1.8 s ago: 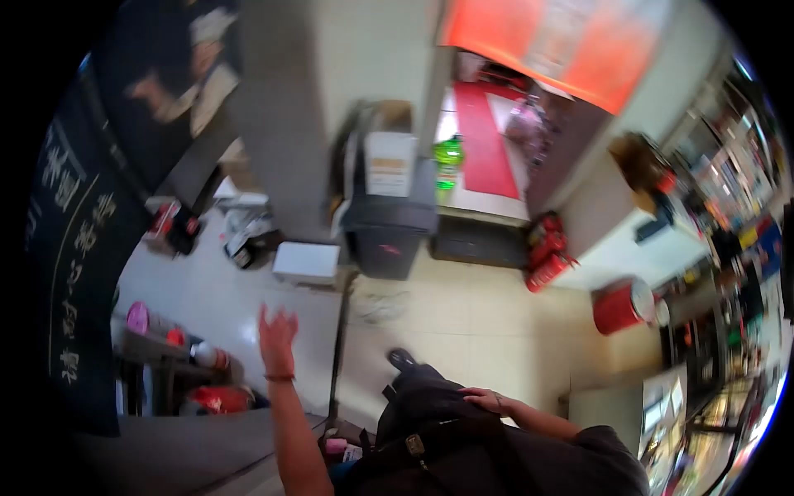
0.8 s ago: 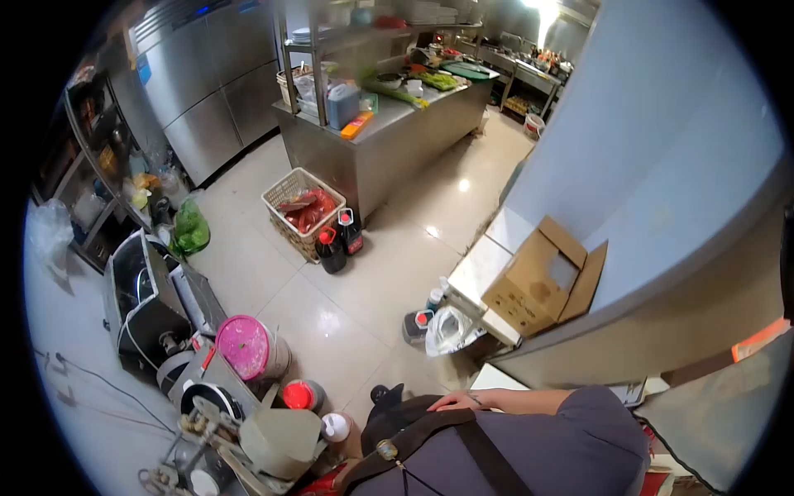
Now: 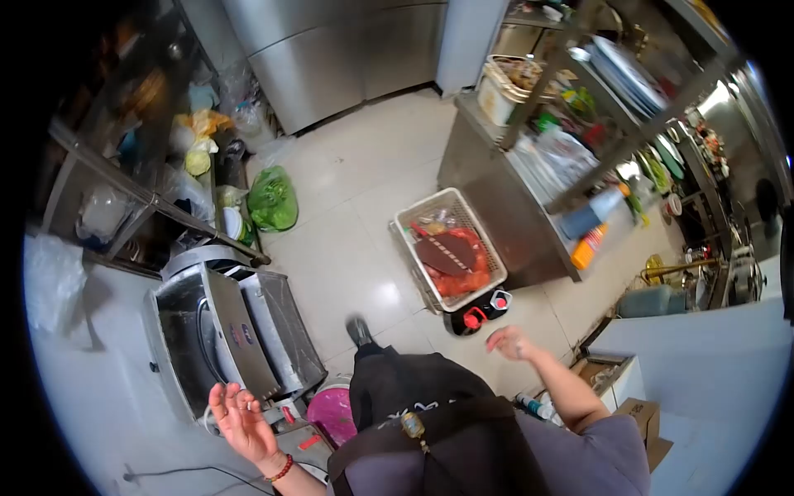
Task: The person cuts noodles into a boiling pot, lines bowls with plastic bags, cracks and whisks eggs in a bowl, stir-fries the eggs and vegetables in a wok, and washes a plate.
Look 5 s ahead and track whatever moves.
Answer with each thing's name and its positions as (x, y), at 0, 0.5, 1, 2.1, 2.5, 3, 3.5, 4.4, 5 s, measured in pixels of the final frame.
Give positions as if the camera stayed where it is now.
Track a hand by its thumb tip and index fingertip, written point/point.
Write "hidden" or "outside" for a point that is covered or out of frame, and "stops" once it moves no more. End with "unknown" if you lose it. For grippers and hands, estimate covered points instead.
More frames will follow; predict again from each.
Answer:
left hand: (235, 407)/(218, 384) (302, 55)/(308, 50) (380, 0)/outside (569, 7)/(572, 10) (601, 11)/(603, 16) (615, 23)/(615, 25) (617, 30)/(614, 31) (626, 36)/(626, 37) (623, 40)/(623, 41)
right hand: (497, 346)/(489, 347) (415, 185)/(418, 189) (424, 41)/(423, 43) (579, 14)/(579, 14) (593, 44)/(593, 46) (621, 50)/(620, 53) (629, 57)/(628, 59) (632, 51)/(631, 53) (626, 56)/(626, 57)

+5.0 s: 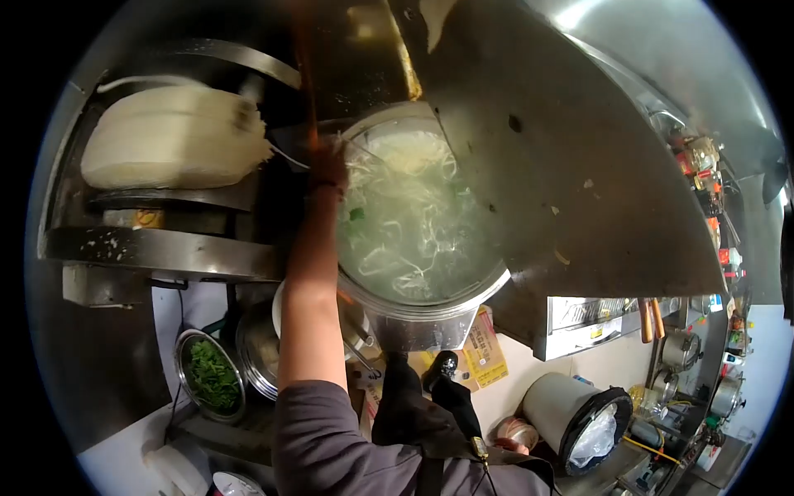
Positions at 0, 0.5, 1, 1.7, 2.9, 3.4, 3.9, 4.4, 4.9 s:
left hand: (338, 157)/(336, 147) (407, 240)/(417, 221) (445, 430)/(439, 433) (488, 472)/(483, 466) (330, 262)/(319, 245) (341, 358)/(331, 346) (363, 423)/(355, 411) (348, 418)/(340, 408) (348, 456)/(334, 449)
right hand: (498, 446)/(497, 440) (510, 426)/(507, 419) (613, 359)/(611, 356) (618, 322)/(611, 317) (546, 412)/(551, 407) (502, 409)/(501, 402) (492, 293)/(501, 285) (427, 351)/(429, 346) (432, 400)/(431, 399)

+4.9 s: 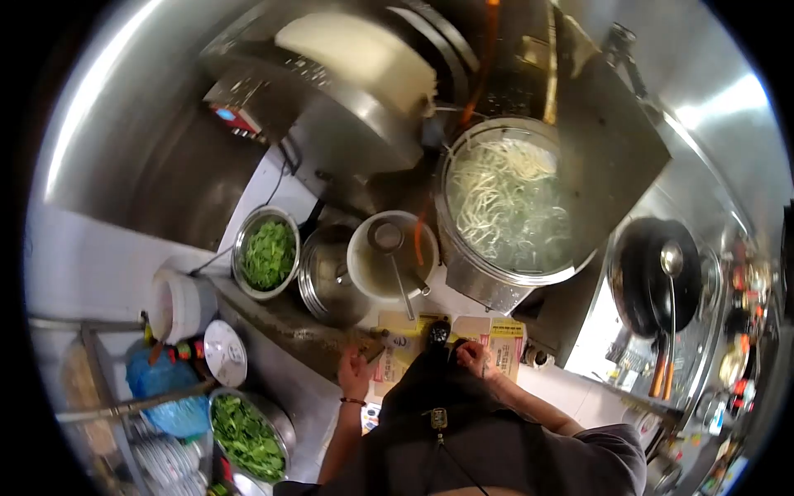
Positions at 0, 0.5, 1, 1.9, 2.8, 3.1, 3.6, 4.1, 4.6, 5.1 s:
long steel ladle with wooden handle: (672, 316) (672, 316) (672, 316) (672, 316) (672, 316) (672, 316) (672, 316) (692, 323) (751, 384) hidden
handful of leafy greens: (268, 254) (268, 254) (274, 263) (325, 241) (521, 184) (521, 184) (521, 184) hidden hidden hidden
left hand: (363, 357)/(354, 346) (300, 280)/(288, 274) (280, 267)/(267, 272) (321, 246)/(318, 230) (488, 156)/(486, 151) (488, 256)/(493, 244) (523, 394)/(529, 379) (620, 447)/(621, 436) (713, 421)/(719, 413) (762, 362)/(759, 366)
right hand: (461, 349)/(459, 350) (442, 345)/(443, 347) (428, 353)/(429, 357) (481, 386)/(480, 385) (493, 452)/(491, 454) (520, 419)/(519, 417) (671, 404)/(673, 399) (697, 395)/(693, 396) unknown

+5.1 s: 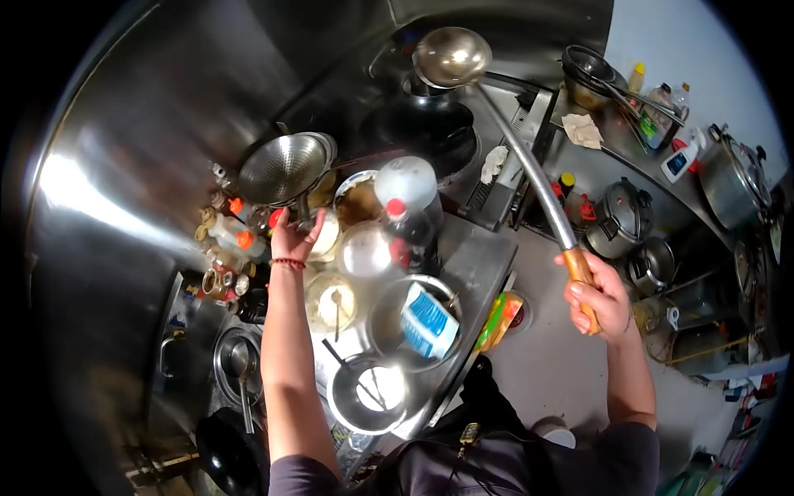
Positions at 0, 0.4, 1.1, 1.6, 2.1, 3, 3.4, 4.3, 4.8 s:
long steel ladle with wooden handle: (531, 174) (562, 154) (504, 99) (320, 157) (304, 191) (293, 198) (176, 326) (259, 487) outside
large perforated steel strainer: (283, 169) (286, 139) (417, 118) (408, 120) (408, 120) hidden hidden hidden hidden
left hand: (290, 212)/(305, 216) (312, 169)/(310, 173) (409, 116)/(410, 116) (283, 273)/(302, 259) outside/(281, 495) outside outside outside outside
right hand: (573, 289)/(559, 264) (604, 228)/(591, 216) (583, 175)/(556, 160) (314, 165)/(319, 167) (287, 203)/(292, 203) (293, 229)/(302, 224) (188, 409)/(194, 385) outside outside

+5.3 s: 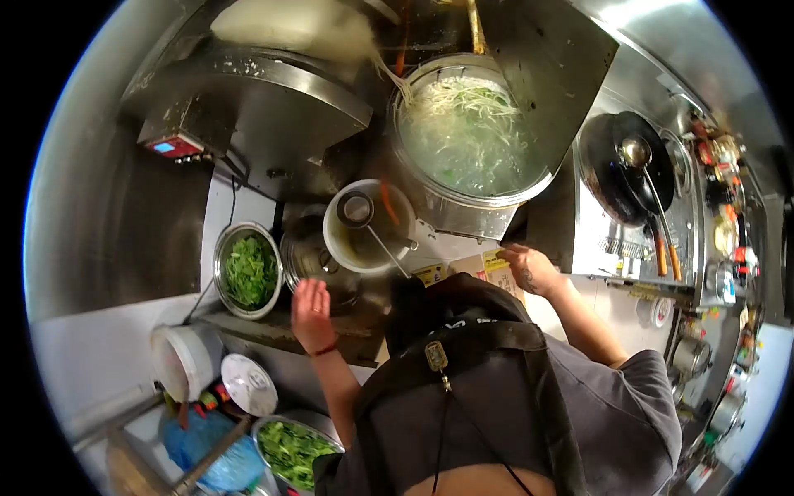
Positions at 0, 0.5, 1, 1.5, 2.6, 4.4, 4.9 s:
left hand: (298, 295)/(303, 283) (199, 231)/(207, 225) (164, 159)/(174, 161) (163, 162)/(166, 167) (266, 296)/(271, 293) (379, 347)/(375, 345) (419, 431)/(417, 429)
right hand: (514, 266)/(499, 255) (474, 288)/(460, 276) (476, 284)/(466, 273) (473, 275)/(468, 266) (459, 101)/(466, 91) (494, 96)/(491, 90) (323, 278)/(321, 277)

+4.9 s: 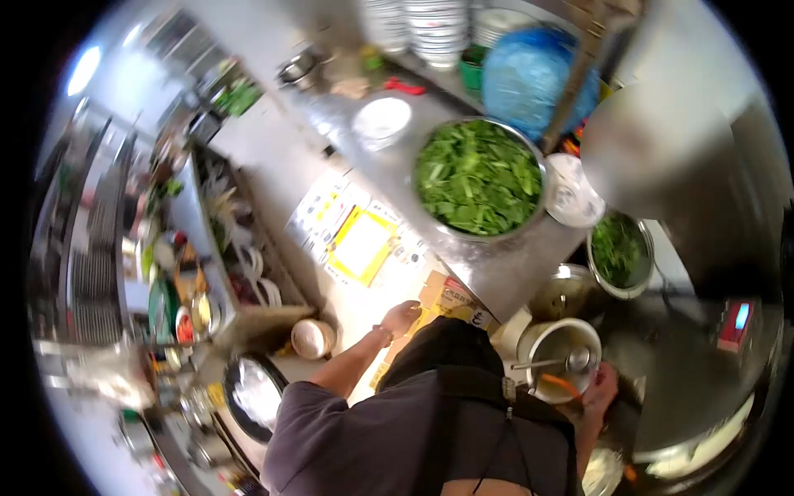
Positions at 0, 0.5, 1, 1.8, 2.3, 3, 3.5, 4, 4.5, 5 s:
left hand: (418, 313)/(416, 306) (344, 355)/(341, 349) (271, 289)/(270, 285) (237, 217)/(238, 222) (206, 138)/(206, 138) (209, 96)/(211, 95) (196, 86)/(198, 83) (183, 105)/(185, 107) (158, 129)/(160, 130) (138, 157)/(138, 156)
right hand: (602, 372)/(602, 367) (396, 288)/(397, 287) (302, 228)/(302, 227) (240, 133)/(241, 133) (225, 113)/(227, 114) (209, 88)/(211, 87) (216, 78)/(216, 80) (194, 76)/(195, 76) (168, 105)/(166, 101) (135, 124)/(133, 124)

